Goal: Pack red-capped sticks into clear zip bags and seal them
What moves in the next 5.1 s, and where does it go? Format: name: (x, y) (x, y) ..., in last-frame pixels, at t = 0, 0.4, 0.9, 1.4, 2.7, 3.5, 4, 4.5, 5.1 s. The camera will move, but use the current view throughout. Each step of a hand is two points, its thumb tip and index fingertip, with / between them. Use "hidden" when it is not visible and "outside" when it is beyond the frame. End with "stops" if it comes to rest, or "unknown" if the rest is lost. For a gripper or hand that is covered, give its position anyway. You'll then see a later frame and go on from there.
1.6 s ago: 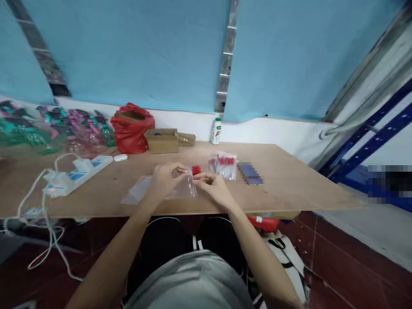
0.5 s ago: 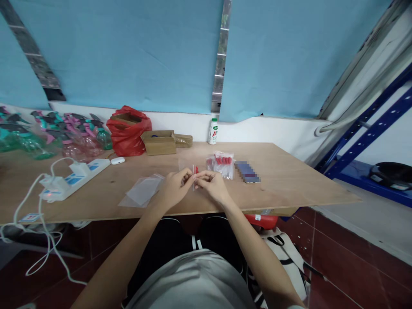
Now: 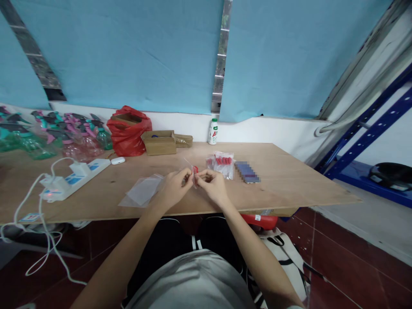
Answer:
clear zip bag: (192, 173) (199, 171) (201, 165) (198, 161) (172, 170) (163, 171) (162, 175) (159, 175) (158, 176)
red-capped stick: hidden hidden hidden hidden hidden (193, 181) (193, 181) (193, 178) (201, 173)
left hand: (191, 177)/(191, 181) (190, 176)/(191, 178) (191, 178)/(194, 180) (190, 177)/(192, 179) (171, 165)/(181, 162) (156, 164)/(166, 162) (157, 166)/(164, 167) (152, 168)/(161, 166) (149, 170)/(160, 168)
right hand: (193, 177)/(195, 178) (206, 174)/(207, 172) (209, 176)/(208, 172) (206, 173)/(210, 168) (181, 189)/(183, 187) (203, 181)/(199, 174) (198, 183)/(194, 179) (199, 180)/(196, 179) (207, 174)/(205, 172)

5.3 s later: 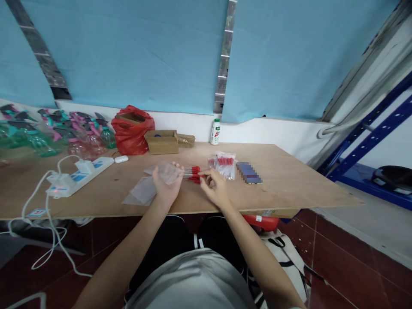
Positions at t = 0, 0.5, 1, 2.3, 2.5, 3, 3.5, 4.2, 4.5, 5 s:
clear zip bag: (164, 173) (177, 171) (176, 173) (171, 175) (169, 174) (165, 177) (170, 174) (176, 173) (175, 173) (170, 173)
red-capped stick: (198, 175) (189, 180) (184, 182) (178, 180) (176, 180) hidden hidden hidden hidden hidden
red-capped stick: hidden hidden hidden (196, 181) (197, 181) (204, 172) (191, 178) (185, 178) (184, 177) hidden
left hand: (157, 166)/(166, 165) (178, 164)/(186, 163) (176, 166)/(184, 165) (171, 168)/(174, 168) (169, 168)/(172, 167) (163, 168)/(168, 164) (171, 167)/(176, 162) (182, 169)/(191, 165) (180, 169)/(189, 164) (171, 168)/(174, 162)
right hand: (202, 178)/(198, 176) (192, 184)/(191, 183) (188, 188)/(189, 187) (201, 184)/(199, 180) (200, 184)/(199, 182) (210, 173)/(208, 172) (194, 182)/(194, 180) (194, 185)/(186, 180) (194, 185)/(186, 177) (199, 183)/(197, 171)

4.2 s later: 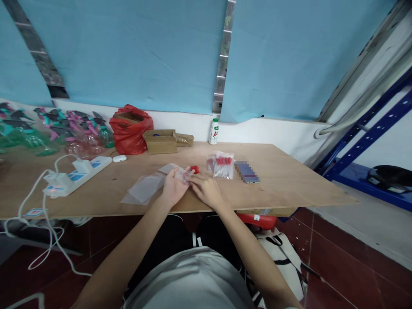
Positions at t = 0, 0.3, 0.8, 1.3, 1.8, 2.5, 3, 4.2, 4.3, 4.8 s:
clear zip bag: (174, 173) (174, 173) (168, 173) (166, 173) (165, 175) (164, 175) (166, 173) (179, 169) (179, 170) (181, 174)
red-capped stick: hidden hidden (192, 179) (192, 179) (191, 179) (199, 169) (195, 176) (189, 177) (188, 178) hidden
left hand: (180, 169)/(189, 165) (178, 168)/(187, 164) (169, 168)/(173, 162) (167, 168)/(170, 164) (165, 169)/(169, 164) (159, 169)/(166, 162) (164, 168)/(169, 159) (183, 170)/(194, 161) (183, 170)/(194, 163) (185, 172)/(196, 166)
right hand: (192, 184)/(184, 180) (193, 185)/(185, 177) (198, 182)/(195, 171) (198, 182)/(194, 178) (199, 182)/(195, 181) (206, 173)/(204, 174) (198, 178)/(196, 179) (192, 181)/(192, 172) (191, 183)/(188, 177) (194, 182)/(193, 184)

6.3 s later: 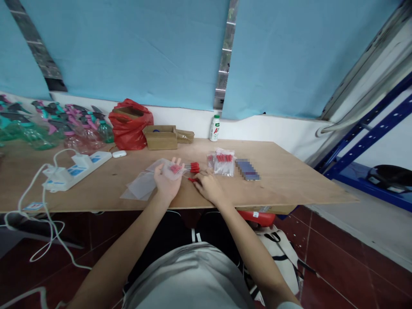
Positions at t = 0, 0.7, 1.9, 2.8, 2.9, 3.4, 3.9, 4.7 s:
clear zip bag: (166, 168) (163, 170) (181, 167) (164, 166) (165, 167) (162, 168) (168, 166) (172, 167)
red-capped stick: hidden hidden hidden (196, 176) (196, 177) (205, 167) (189, 177) (189, 177)
left hand: (163, 164)/(167, 155) (157, 164)/(164, 156) (189, 171)/(194, 160) (167, 163)/(168, 154) (168, 164)/(170, 156) (160, 163)/(163, 155) (173, 165)/(175, 153) (182, 167)/(184, 157)
right hand: (195, 181)/(193, 180) (199, 176)/(195, 174) (192, 179)/(191, 173) (200, 179)/(199, 174) (200, 179)/(199, 177) (206, 170)/(205, 167) (190, 181)/(189, 178) (191, 180)/(190, 179)

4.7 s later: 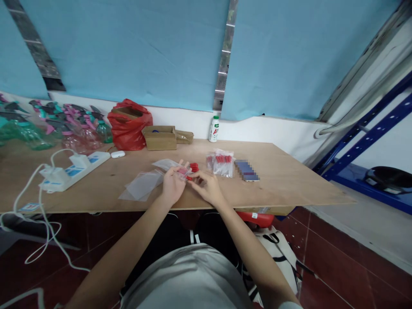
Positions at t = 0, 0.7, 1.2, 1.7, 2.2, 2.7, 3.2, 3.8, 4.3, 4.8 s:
clear zip bag: (171, 167) (177, 167) (183, 168) (182, 169) (184, 168) (181, 167) (176, 168) (199, 171) (197, 180) (192, 176)
left hand: (181, 167)/(183, 158) (186, 169)/(191, 160) (187, 169)/(195, 163) (187, 166)/(198, 162) (186, 168)/(198, 162) (184, 168)/(196, 162) (175, 166)/(188, 158) (188, 164)/(200, 182) (191, 163)/(191, 163) (189, 161)/(189, 164)
right hand: (190, 181)/(189, 180) (188, 179)/(189, 169) (188, 179)/(192, 180) (188, 178)/(192, 182) (189, 177)/(196, 183) (187, 182)/(187, 179) (190, 181)/(184, 175) (211, 163)/(211, 166) (208, 163)/(210, 166) (197, 170)/(198, 170)

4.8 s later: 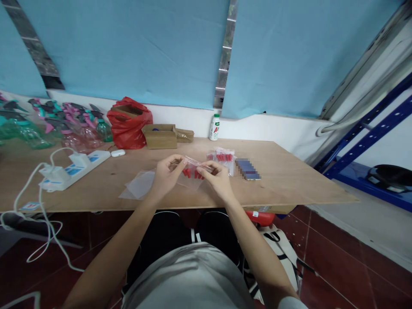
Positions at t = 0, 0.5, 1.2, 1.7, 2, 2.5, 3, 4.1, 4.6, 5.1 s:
left hand: (189, 160)/(189, 163) (197, 169)/(196, 167) (193, 165)/(194, 167) (191, 164)/(193, 167) (195, 167)/(194, 168) (194, 168)/(195, 169) (193, 167)/(193, 169) (193, 168)/(191, 168) (192, 166)/(190, 166) (189, 160)/(186, 164)

